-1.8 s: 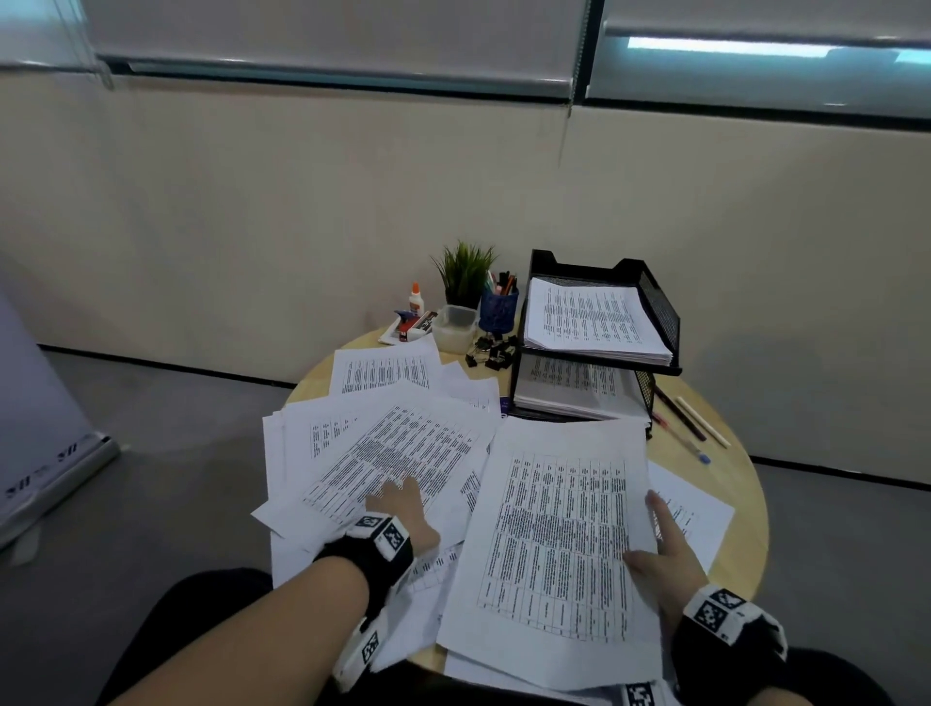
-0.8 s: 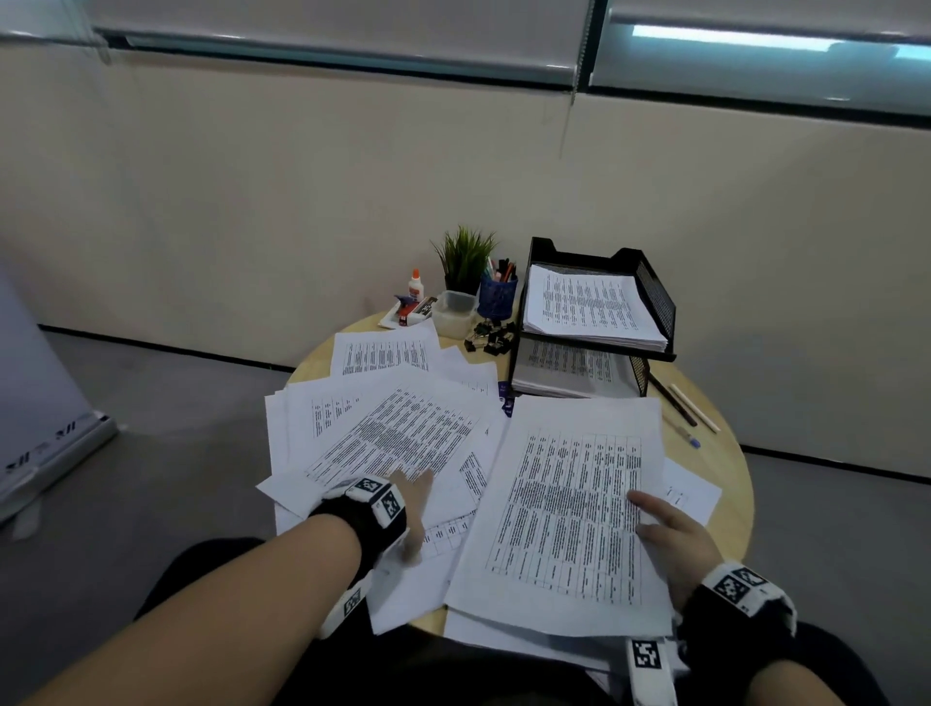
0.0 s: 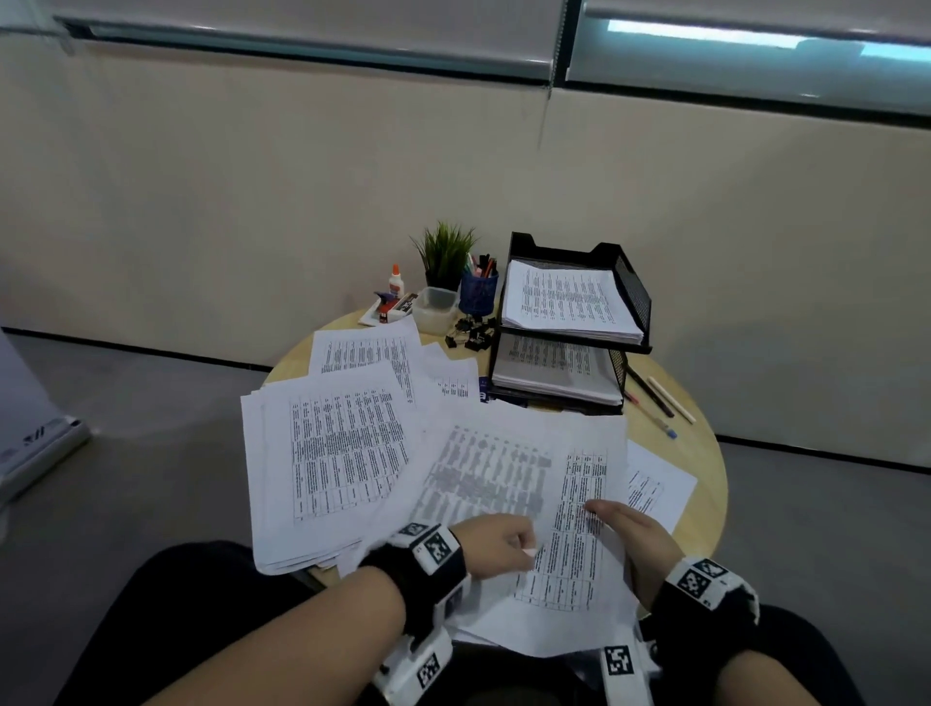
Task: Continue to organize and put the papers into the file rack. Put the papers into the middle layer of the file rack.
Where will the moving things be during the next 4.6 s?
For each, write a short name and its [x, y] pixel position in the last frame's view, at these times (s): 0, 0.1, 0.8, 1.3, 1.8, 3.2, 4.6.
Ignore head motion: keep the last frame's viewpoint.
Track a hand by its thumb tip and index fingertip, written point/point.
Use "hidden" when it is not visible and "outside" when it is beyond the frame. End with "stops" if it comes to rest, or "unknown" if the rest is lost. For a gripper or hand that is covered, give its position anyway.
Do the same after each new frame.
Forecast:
stack of printed papers: [560, 517] [549, 521] [542, 491] [549, 348] [543, 373] [563, 352] [571, 353]
printed paper sheet: [480, 488] [506, 492] hidden hidden hidden hidden hidden
left hand: [537, 558]/[531, 554] [564, 568]/[559, 564] [464, 482]/[436, 462] [466, 398]/[462, 361] [461, 413]/[460, 400] [500, 402]/[503, 382] [461, 501]/[447, 460]
right hand: [592, 510]/[583, 508] [591, 508]/[591, 493] [597, 528]/[592, 490] [589, 415]/[592, 383] [564, 457]/[562, 441] [613, 435]/[602, 414] [576, 533]/[601, 513]

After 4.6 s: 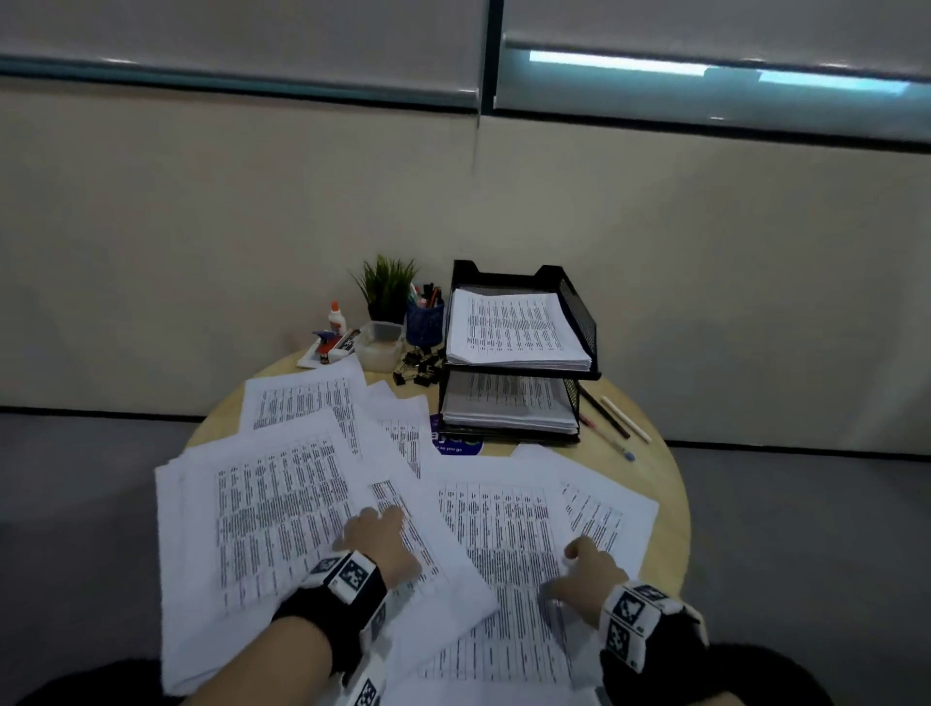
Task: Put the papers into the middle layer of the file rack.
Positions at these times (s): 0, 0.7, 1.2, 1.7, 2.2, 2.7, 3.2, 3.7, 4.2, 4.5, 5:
stack of printed papers: [498, 568] [503, 577] [501, 561] [552, 515] [580, 443] [505, 567] [501, 559] [483, 563] [488, 562] [515, 569] [490, 568]
printed paper sheet: [276, 521] [276, 521] [276, 521] [276, 521] [276, 521] [276, 521] [276, 521] [297, 523] [371, 507] [436, 541] [484, 569]
left hand: [414, 566]/[397, 517] [448, 665]/[422, 556] [458, 576]/[438, 558] [446, 563]/[454, 539] [403, 493]/[399, 479] [456, 545]/[458, 522] [536, 643]/[535, 623] [387, 600]/[366, 523] [396, 541]/[393, 546] [471, 589]/[462, 596] [520, 660]/[504, 642]
right hand: [541, 587]/[565, 560] [547, 599]/[568, 587] [560, 589]/[559, 586] [640, 538]/[622, 518] [672, 458]/[657, 438] [568, 583]/[559, 572] [547, 620]/[561, 615] [559, 616]/[552, 581] [566, 617]/[554, 582] [558, 585]/[556, 583] [556, 621]/[551, 593]

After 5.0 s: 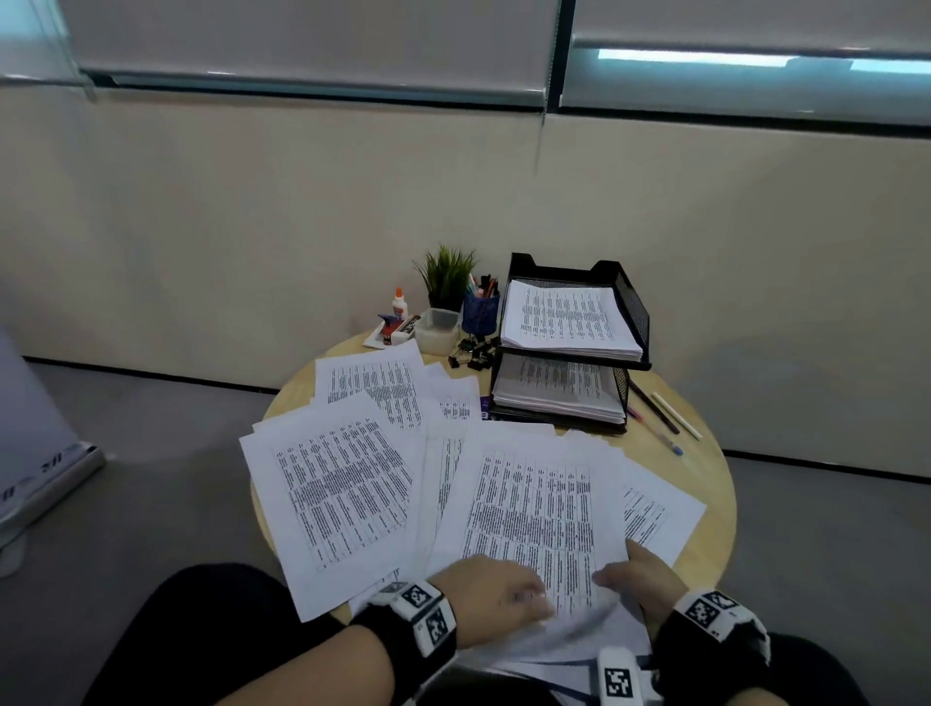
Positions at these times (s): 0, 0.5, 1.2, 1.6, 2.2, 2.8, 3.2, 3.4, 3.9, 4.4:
stack of printed papers: [531, 539] [568, 522] [606, 509] [593, 513] [559, 554] [538, 544] [534, 544] [535, 542] [525, 501] [556, 376]
printed paper sheet: [342, 492] [351, 477] [346, 480] [329, 478] [455, 492] [532, 537] hidden hidden hidden hidden
left hand: [555, 605]/[541, 593] [422, 568]/[413, 496] [426, 562]/[414, 518] [424, 510]/[418, 516] [518, 533]/[513, 538] [549, 585]/[522, 589] [451, 520]/[436, 539] [463, 532]/[457, 544] [460, 497]/[454, 474] [478, 380]/[471, 359]
right hand: [591, 586]/[588, 562] [644, 567]/[635, 533] [679, 568]/[667, 534] [672, 571]/[664, 538] [604, 576]/[604, 557] [594, 585]/[601, 565] [593, 577]/[602, 563] [591, 584]/[584, 553] [586, 556]/[576, 511] [609, 395]/[606, 371]

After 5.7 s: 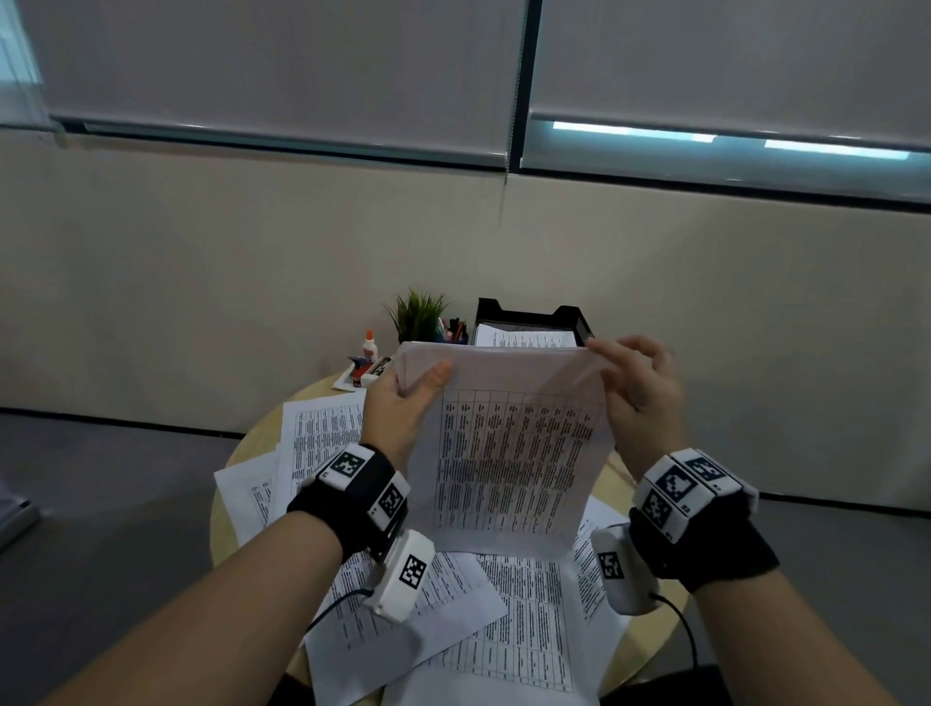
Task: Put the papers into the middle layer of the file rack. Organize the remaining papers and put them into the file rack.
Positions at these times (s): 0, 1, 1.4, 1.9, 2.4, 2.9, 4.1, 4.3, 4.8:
stack of printed papers: [506, 454] [495, 453] [490, 459] [494, 455] [509, 457] [513, 537] [527, 427] stops
left hand: [443, 363]/[440, 360] [414, 376]/[421, 366] [404, 383]/[422, 380] [441, 446]/[431, 436] [449, 481]/[439, 475] [450, 523]/[440, 506] [474, 441]/[475, 427] [472, 431]/[471, 415] [468, 430]/[468, 422]
right hand: [604, 371]/[592, 335] [547, 415]/[578, 386] [575, 388]/[573, 339] [511, 475]/[524, 462] [518, 517]/[527, 515] [546, 590]/[559, 589] [581, 480]/[567, 451] [579, 453]/[569, 435] [566, 455]/[588, 450]

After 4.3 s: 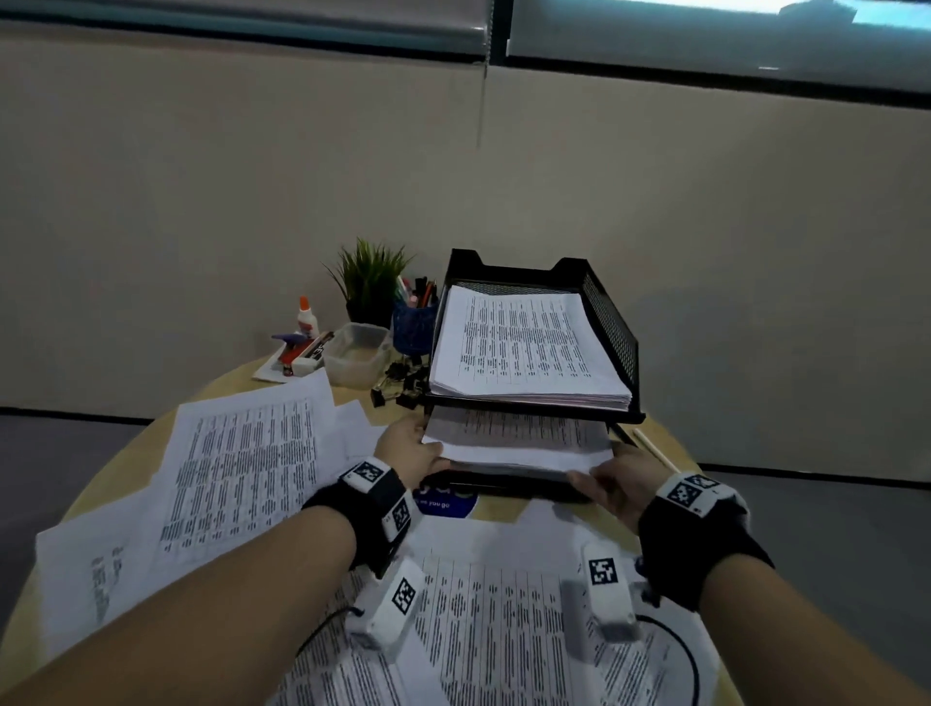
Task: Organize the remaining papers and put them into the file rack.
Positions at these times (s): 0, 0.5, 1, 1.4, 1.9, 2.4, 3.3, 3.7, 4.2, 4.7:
stack of printed papers: [502, 626] [502, 626] [502, 626] [502, 626] [502, 626] [502, 626] [486, 625] [556, 627] [597, 473] [462, 576]
left hand: [438, 448]/[438, 422] [433, 446]/[435, 431] [410, 651]/[387, 595] outside/[377, 677] outside/[394, 698] outside/[391, 700] outside outside outside/[273, 660] outside/[224, 694]
right hand: [594, 480]/[578, 451] [574, 478]/[605, 469] [549, 684]/[577, 656] outside outside outside outside outside [766, 637]/[761, 557] [536, 677]/[538, 610]

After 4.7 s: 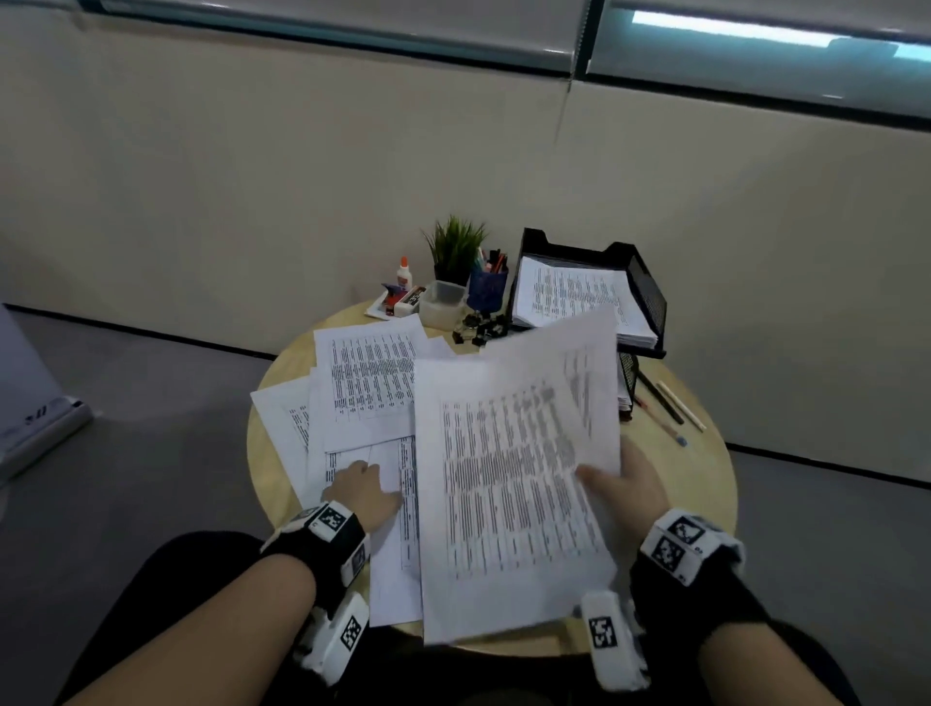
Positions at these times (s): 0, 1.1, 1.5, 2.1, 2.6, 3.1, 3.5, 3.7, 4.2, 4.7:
stack of printed papers: [512, 473] [475, 512] [488, 515] [532, 534] [533, 531] [595, 484] [602, 398] [543, 400] [479, 477] [469, 491]
printed paper sheet: [371, 378] [371, 378] [371, 378] [387, 388] [389, 388] [396, 389] [422, 423] [411, 433] hidden hidden
left hand: [399, 490]/[376, 487] [412, 483]/[398, 461] [414, 485]/[403, 490] [367, 441]/[344, 447] [383, 441]/[359, 443] [395, 454]/[359, 448] [392, 487]/[358, 456] [387, 487]/[352, 456] [383, 458]/[366, 469] [407, 458]/[402, 455]
right hand: [579, 469]/[583, 438] [522, 515]/[539, 508] [535, 528]/[554, 513] [594, 544]/[589, 517] [591, 542]/[585, 511] [659, 468]/[637, 451] [669, 392]/[669, 358] [611, 405]/[603, 384] [527, 478]/[542, 465] [520, 485]/[524, 474]

